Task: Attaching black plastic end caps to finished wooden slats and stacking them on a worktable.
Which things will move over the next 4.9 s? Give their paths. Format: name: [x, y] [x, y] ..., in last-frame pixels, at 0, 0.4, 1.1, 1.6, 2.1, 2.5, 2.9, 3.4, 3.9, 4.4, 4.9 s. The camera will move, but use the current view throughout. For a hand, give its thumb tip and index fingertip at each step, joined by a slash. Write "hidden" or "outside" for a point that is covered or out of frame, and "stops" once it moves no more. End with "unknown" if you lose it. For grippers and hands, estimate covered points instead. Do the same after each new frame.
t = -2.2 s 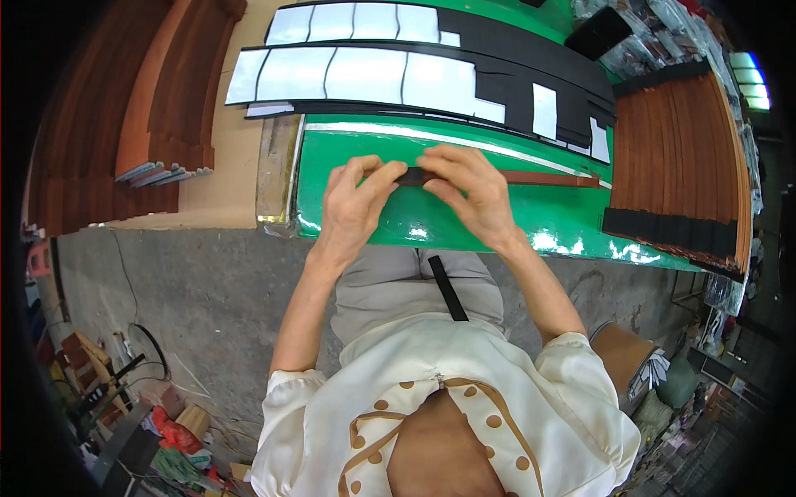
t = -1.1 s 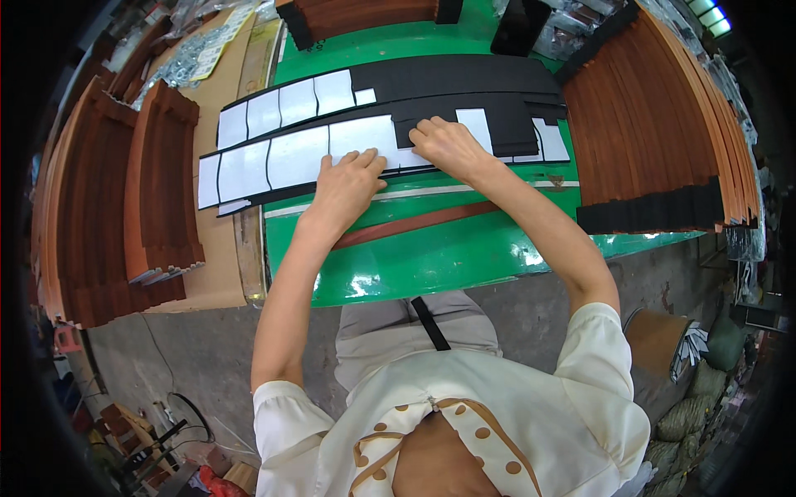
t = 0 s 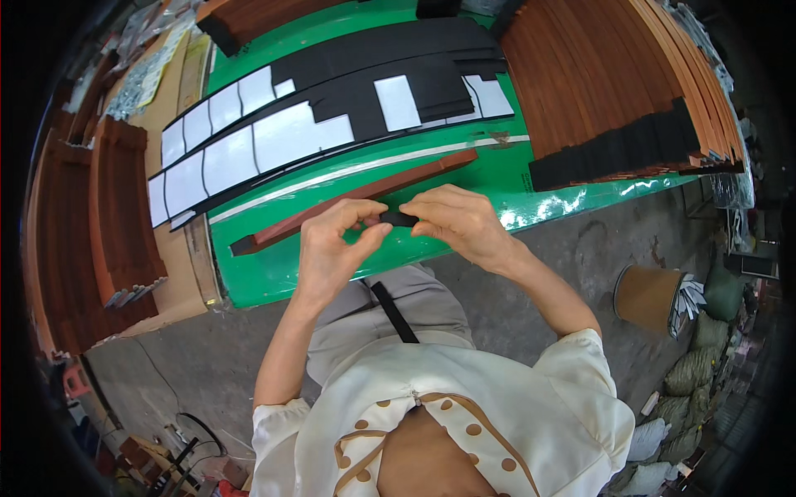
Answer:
reddish-brown wooden slat: [354, 195] [354, 195] [354, 199] [356, 198] [356, 198] [359, 198] [347, 205] [372, 192] [352, 219] [343, 234] [365, 236]
reddish-brown wooden slat: [98, 205] [98, 205] [98, 205] [98, 205] [98, 205] [98, 205] [98, 205] [98, 205] [101, 207] [131, 195] [377, 211]
small black end cap: [244, 246] [244, 246] [238, 249] [239, 248] [238, 249] [243, 247] [246, 250] [263, 238] hidden hidden hidden
small black end cap: [398, 219] [464, 179] [446, 164] [446, 163] [453, 161] [460, 162] [465, 160] [479, 154] hidden hidden hidden
left hand: [384, 229]/[379, 207] [432, 213]/[427, 176] [440, 175]/[433, 161] [440, 174]/[434, 158] [442, 173]/[436, 159] [443, 175]/[453, 164] [448, 175]/[456, 163] [145, 278]/[123, 249] [120, 295]/[106, 265] [125, 312]/[106, 288] [275, 283]/[276, 255]
right hand: [415, 231]/[410, 209] [471, 192]/[467, 175] [464, 165]/[455, 153] [462, 166]/[454, 153] [469, 161]/[462, 147] [460, 159]/[465, 153] [481, 148]/[475, 146] [508, 147]/[509, 132] [408, 218]/[397, 208] [404, 207]/[392, 192] [424, 208]/[421, 184]

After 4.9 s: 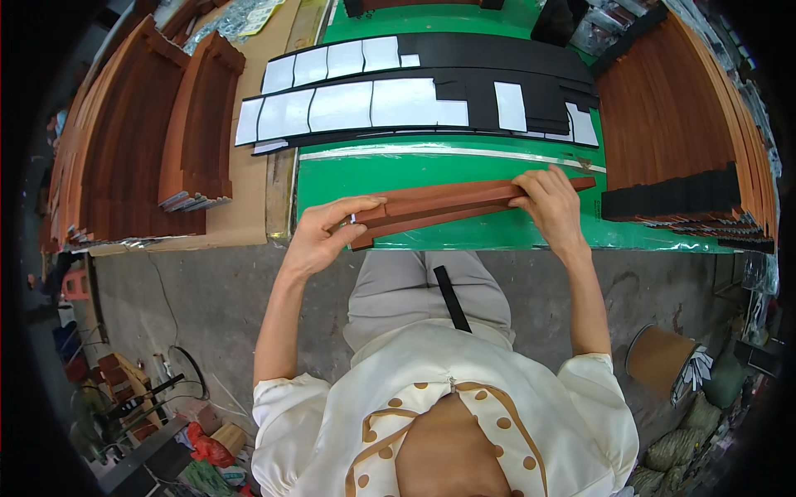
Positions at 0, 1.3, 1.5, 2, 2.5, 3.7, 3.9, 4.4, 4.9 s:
reddish-brown wooden slat: [466, 195] [461, 203] [461, 203] [461, 203] [435, 198] [437, 199] [437, 199] [441, 202] [459, 205]
small black end cap: hidden [452, 81] [486, 88] [553, 156] [570, 179] [568, 178] [567, 178] [570, 187] [568, 177]
left hand: [361, 229]/[373, 202] [407, 133]/[417, 113] [413, 116]/[417, 104] [541, 160]/[539, 151] [545, 193]/[543, 170] [553, 187]/[551, 176] [551, 186]/[556, 174] [553, 191]/[566, 182] [421, 124]/[427, 96]
right hand: [514, 202]/[519, 179] [468, 81]/[467, 88] [491, 86]/[485, 98] [552, 169]/[546, 153] [571, 186]/[572, 171] [573, 186]/[572, 168] [572, 186]/[571, 170] [577, 175]/[579, 170] [511, 93]/[506, 84]

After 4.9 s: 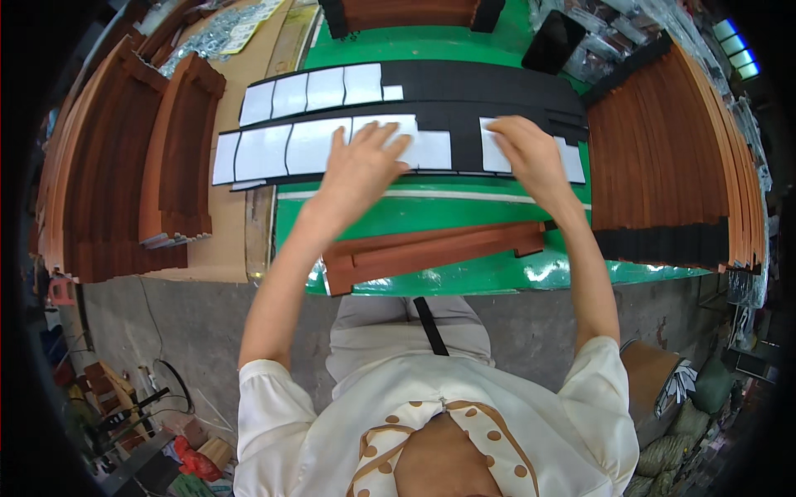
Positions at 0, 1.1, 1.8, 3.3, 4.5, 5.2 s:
reddish-brown wooden slat: [442, 241] [442, 241] [442, 241] [464, 232] [444, 233] [426, 238]
small black end cap: hidden [365, 133] [350, 253] [349, 260] hidden hidden
left hand: [401, 169]/[407, 138] [356, 130]/[354, 127] [322, 271]/[309, 241] [339, 269]/[343, 259] [288, 265]/[272, 238] [169, 245]/[164, 208]
right hand: [497, 137]/[492, 126] [379, 137]/[384, 138] [362, 261]/[351, 246] [379, 267]/[358, 256] [549, 234]/[551, 219] [523, 222]/[518, 211]

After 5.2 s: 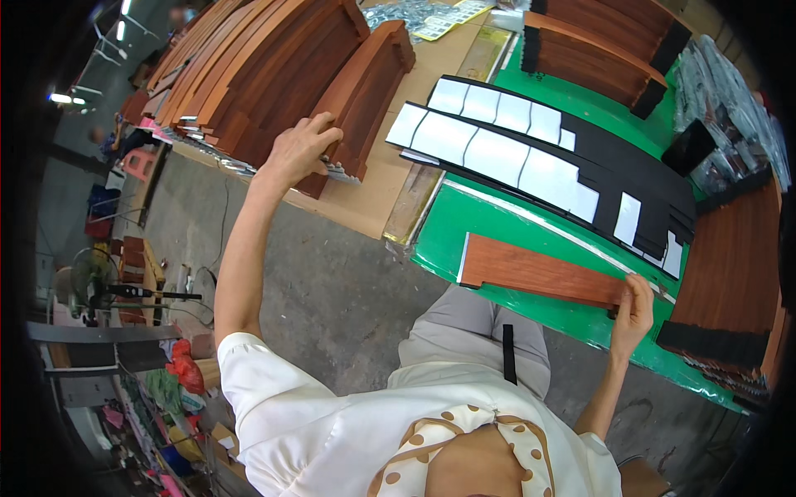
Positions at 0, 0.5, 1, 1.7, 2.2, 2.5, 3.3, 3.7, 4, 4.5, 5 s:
reddish-brown wooden slat: [547, 273] [552, 280] [575, 296] stops
reddish-brown wooden slat: [346, 84] [418, 109] [563, 273] [548, 280] [548, 280] [548, 280] [548, 280] [575, 277] [573, 275] [571, 276] [562, 275]
small black end cap: hidden hidden hidden [576, 147] [569, 124] [567, 135] [487, 259] [484, 255] [480, 254] [477, 254] [471, 260]
left hand: [318, 170]/[334, 135] [342, 172]/[336, 155] [475, 268]/[483, 257] [516, 181]/[524, 153] [535, 176]/[534, 146] [545, 152]/[538, 141] [465, 269]/[469, 242] [471, 265]/[470, 242] [470, 263]/[470, 244] [471, 264]/[469, 245] [462, 261]/[469, 248]
right hand: [630, 289]/[630, 279] [618, 302]/[623, 290] [605, 298]/[609, 279] [583, 159]/[580, 146] [575, 132]/[576, 132] [573, 134]/[572, 137] [494, 269]/[493, 250] [494, 264]/[490, 247] [489, 268]/[487, 248] [487, 266]/[484, 248] [489, 274]/[481, 253]

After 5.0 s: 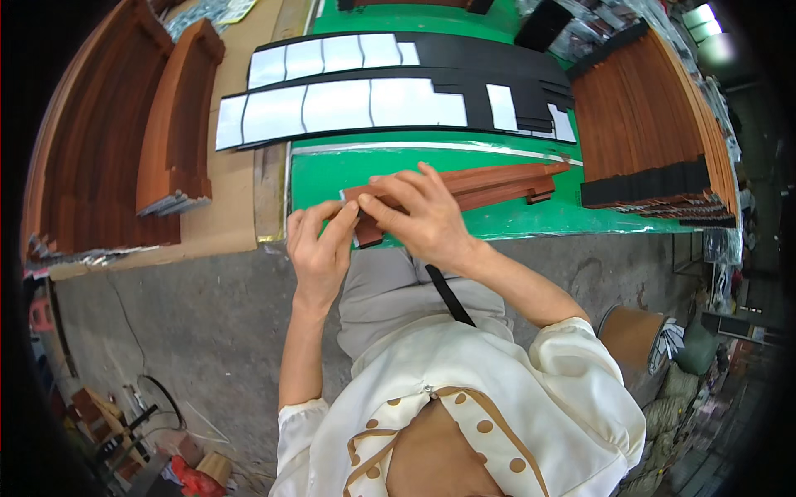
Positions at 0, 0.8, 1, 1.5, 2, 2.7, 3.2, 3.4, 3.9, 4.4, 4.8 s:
small black end cap: hidden [452, 86] [438, 90] [452, 78] [554, 111] [554, 169] stops
left hand: [351, 221]/[351, 203] [381, 143]/[385, 124] [411, 137]/[421, 114] [414, 131]/[420, 108] [546, 113]/[538, 103] [538, 183]/[535, 164] [536, 178]/[532, 164] [536, 178]/[531, 164] [539, 178]/[534, 164] stops
right hand: [386, 219]/[366, 201] [473, 100]/[468, 93] [454, 97]/[452, 93] [465, 76]/[463, 77] [564, 127]/[561, 109] [561, 177]/[559, 161] [556, 175]/[554, 160] stops

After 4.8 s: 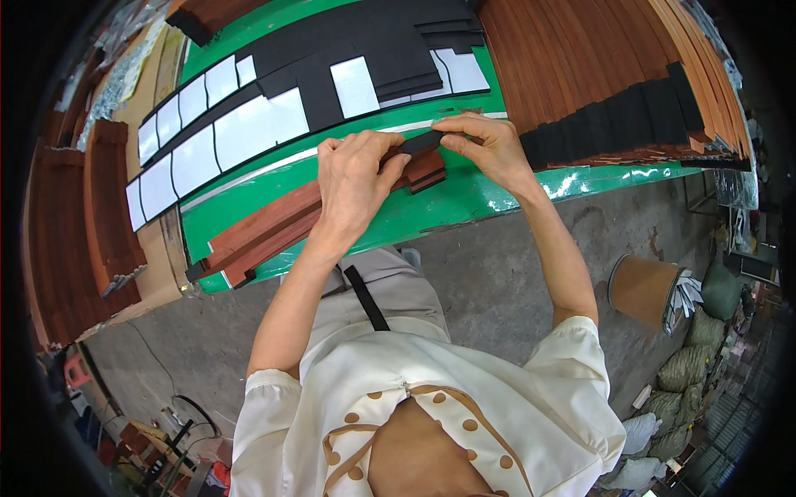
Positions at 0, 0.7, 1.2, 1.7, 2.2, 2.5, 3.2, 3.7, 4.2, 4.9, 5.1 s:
reddish-brown wooden slat: [307, 207] [306, 207] [306, 198] [350, 182] [327, 196] [274, 222] [299, 223] stops
reddish-brown wooden slat: [91, 204] [91, 204] [91, 204] [91, 204] [88, 218] [174, 164] [296, 188] [297, 207] [297, 207] [293, 198] [290, 190]
small black end cap: [197, 271] [208, 266] [222, 256] hidden hidden hidden hidden hidden hidden hidden hidden
small black end cap: hidden hidden hidden hidden hidden hidden hidden [262, 62] [263, 42] [266, 166] [256, 174]
left hand: [403, 159]/[400, 143] [413, 162]/[423, 146] [196, 282]/[206, 266] [150, 282]/[130, 263] [91, 281]/[76, 266] [139, 281]/[119, 253] [211, 268]/[194, 226] [253, 125]/[249, 92] [268, 127]/[259, 96] [215, 267]/[205, 250] [217, 256]/[206, 245]
right hand: [442, 141]/[435, 127] [456, 121]/[446, 113] [469, 123]/[465, 118] [490, 137]/[488, 123] [458, 129]/[452, 113] [371, 160]/[361, 132] [345, 180]/[324, 156] [258, 65]/[251, 55] [269, 42]/[272, 42] [264, 162]/[254, 157] [256, 178]/[249, 167]

